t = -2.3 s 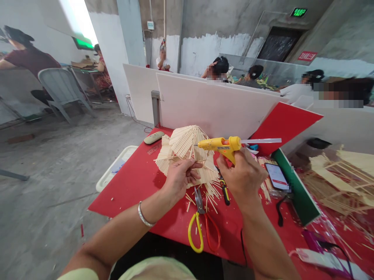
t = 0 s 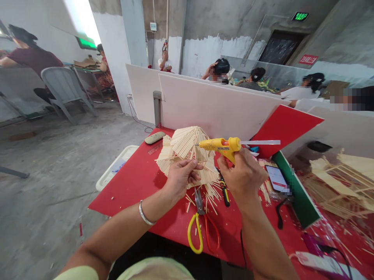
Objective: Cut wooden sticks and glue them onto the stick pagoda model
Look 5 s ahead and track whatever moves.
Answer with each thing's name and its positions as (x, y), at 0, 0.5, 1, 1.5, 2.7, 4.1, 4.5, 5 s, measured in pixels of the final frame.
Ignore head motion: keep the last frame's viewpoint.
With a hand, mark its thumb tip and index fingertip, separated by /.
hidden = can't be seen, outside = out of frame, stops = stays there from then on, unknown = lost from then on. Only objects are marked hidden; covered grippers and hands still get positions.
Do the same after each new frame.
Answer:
left hand: (198, 160)/(198, 164) (198, 160)/(198, 165) (198, 159)/(197, 165) (197, 159)/(197, 166) (197, 160)/(198, 166) (201, 166)/(198, 163) (201, 165)/(199, 163) (202, 171)/(201, 167)
right hand: (226, 156)/(231, 152) (225, 155)/(229, 153) (226, 157)/(231, 157) (225, 156)/(230, 157) (224, 156)/(229, 158) (227, 159)/(233, 153) (227, 159)/(232, 154) (227, 162)/(236, 159)

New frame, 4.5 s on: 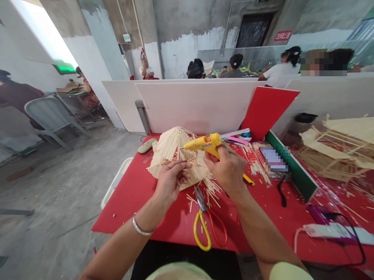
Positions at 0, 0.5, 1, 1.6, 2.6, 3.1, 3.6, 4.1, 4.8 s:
yellow hot glue gun: (206, 143) (210, 146) (257, 212) stops
short wooden stick: (179, 156) (181, 160) (210, 201) (201, 205) (197, 203) (197, 202) (197, 202) (197, 199) (187, 199)
left hand: (186, 164)/(185, 163) (187, 170)/(187, 166) (213, 208)/(212, 209) (204, 206)/(204, 205) (200, 202)/(200, 203) (200, 202)/(200, 202) (199, 202)/(200, 202) (201, 200)/(201, 199) (188, 202)/(190, 202)
right hand: (209, 152)/(214, 146) (210, 156)/(218, 151) (256, 224)/(258, 220) (225, 188)/(224, 188) (218, 186)/(218, 186) (218, 195)/(217, 196) (220, 183)/(220, 183) (217, 191)/(216, 190) (205, 230)/(206, 211)

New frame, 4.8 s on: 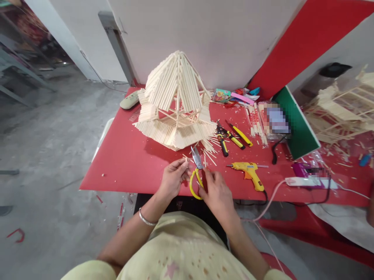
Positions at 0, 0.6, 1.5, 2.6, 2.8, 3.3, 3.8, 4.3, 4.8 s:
scissors with yellow and red handles: (198, 170) (207, 182) (185, 197) (183, 200) (184, 200) (184, 201) (195, 183) (191, 172) (195, 172)
short wooden stick: (186, 159) (169, 171) (148, 200) (147, 199) (152, 198) (149, 198) (148, 196) (156, 163) (172, 118)
left hand: (188, 163)/(189, 162) (168, 171)/(171, 171) (151, 203)/(151, 201) (150, 202)/(151, 197) (152, 200)/(151, 199) (155, 195)/(152, 197) (146, 192)/(148, 193) (155, 172)/(155, 159) (171, 122)/(169, 122)
right hand: (203, 186)/(205, 170) (201, 192)/(210, 173) (177, 217)/(181, 193) (176, 217)/(178, 196) (176, 216)/(179, 196) (178, 215)/(179, 193) (190, 195)/(197, 179) (196, 180)/(197, 170) (199, 152)/(197, 138)

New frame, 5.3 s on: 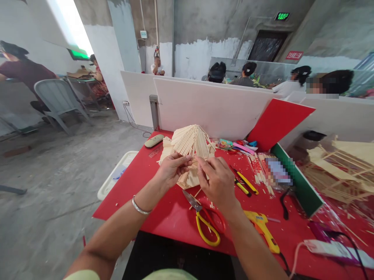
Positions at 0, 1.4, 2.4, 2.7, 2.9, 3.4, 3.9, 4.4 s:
yellow hot glue gun: (259, 223) (259, 223) (259, 223) (259, 223) (259, 223) (259, 223) (259, 223) (254, 216)
short wooden stick: (193, 156) (192, 155) (195, 153) (195, 153) (196, 153) (196, 153) (197, 161) (223, 184)
left hand: (191, 158)/(188, 157) (193, 160)/(188, 159) (199, 158)/(192, 157) (197, 159)/(195, 160) (198, 160)/(196, 160) (200, 158)/(197, 159) (199, 169)/(195, 169) (225, 192)/(221, 192)
right hand: (201, 168)/(196, 156) (207, 168)/(200, 155) (204, 161)/(196, 149) (204, 161)/(196, 149) (204, 161)/(196, 149) (206, 160)/(198, 148) (238, 184)/(232, 175) (262, 230)/(265, 227)

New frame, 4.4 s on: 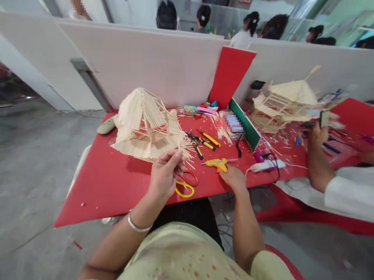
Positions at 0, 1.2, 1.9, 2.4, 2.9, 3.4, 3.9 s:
yellow hot glue gun: (218, 164) (136, 94) (104, 74) (94, 71) (91, 68) (90, 67) (89, 64)
short wooden stick: (179, 146) (142, 128) stops
left hand: (180, 153)/(180, 154) (144, 136)/(147, 139) (143, 133)/(146, 138) stops
right hand: (223, 172)/(226, 169) (160, 111)/(167, 93) (145, 90)/(152, 78) (137, 86)/(146, 74) (136, 85)/(142, 73) (136, 85)/(143, 73) (137, 85)/(146, 74)

